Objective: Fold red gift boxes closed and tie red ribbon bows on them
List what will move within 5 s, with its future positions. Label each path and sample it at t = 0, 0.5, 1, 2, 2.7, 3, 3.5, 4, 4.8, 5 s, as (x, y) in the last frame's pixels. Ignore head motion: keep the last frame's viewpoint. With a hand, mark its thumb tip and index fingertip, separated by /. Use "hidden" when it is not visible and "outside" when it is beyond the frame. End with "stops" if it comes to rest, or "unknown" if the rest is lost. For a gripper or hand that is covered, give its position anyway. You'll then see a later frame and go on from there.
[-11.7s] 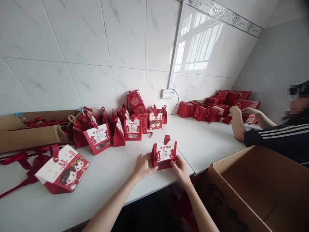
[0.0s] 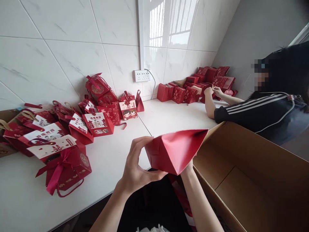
red windowed gift box with wedding couple label: (174, 151) (168, 147) (164, 141) (172, 173) (180, 161) (206, 153) (194, 151) (200, 154) (192, 193) (192, 194)
left hand: (165, 169)/(154, 140) (139, 139)/(149, 137) (145, 142)/(143, 127) (157, 147)/(159, 139) (172, 157)/(164, 135) (187, 175)/(175, 140) (160, 136)/(172, 140) (174, 166)/(186, 155) (185, 146)/(177, 144) (185, 146)/(177, 143)
right hand: (182, 142)/(175, 141) (194, 147)/(185, 144) (182, 138)/(173, 139) (187, 149)/(188, 154) (201, 147)/(191, 143) (223, 146)/(215, 144) (222, 151)/(206, 155) (226, 131)/(215, 141) (212, 159)/(200, 167) (213, 159)/(200, 168)

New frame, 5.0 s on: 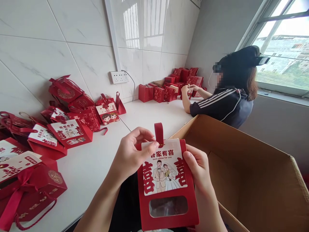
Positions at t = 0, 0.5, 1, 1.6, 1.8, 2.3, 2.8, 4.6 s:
red windowed gift box with wedding couple label: (167, 183) (171, 182) (207, 150) (177, 141) (184, 144) (188, 150) (191, 161) hidden
left hand: (158, 142)/(152, 140) (146, 139)/(152, 133) (184, 168)/(175, 138) (158, 134)/(161, 138) (165, 139)/(160, 142) (165, 153)/(167, 144) (173, 176)/(176, 159) unknown
right hand: (182, 149)/(175, 159) (193, 146)/(184, 155) (201, 146)/(198, 139) (204, 134)/(193, 136) (198, 134)/(184, 133) (210, 142)/(204, 142) (215, 144)/(209, 153) unknown

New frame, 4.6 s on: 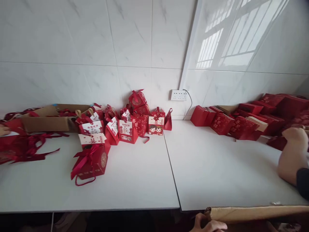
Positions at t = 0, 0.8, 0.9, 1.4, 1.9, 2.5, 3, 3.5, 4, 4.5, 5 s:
red hexagonal gift box with ribbon bow: (92, 162) (92, 162) (92, 162) (126, 182) (131, 187) (132, 188) (133, 188) (136, 187) stops

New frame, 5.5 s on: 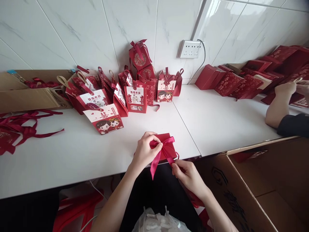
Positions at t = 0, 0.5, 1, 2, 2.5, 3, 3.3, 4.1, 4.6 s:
left hand: (160, 143)/(160, 145) (160, 142)/(160, 144) (160, 142)/(160, 141) (150, 138)/(146, 148) (155, 139)/(157, 137) (163, 142)/(164, 144) stops
right hand: (171, 162)/(177, 176) (176, 163)/(182, 178) (147, 176)/(150, 185) (172, 135)/(176, 145) (175, 157)/(178, 156) (180, 153)/(178, 147) (183, 153)/(185, 144) (187, 173)/(180, 172) (169, 156)/(163, 149)

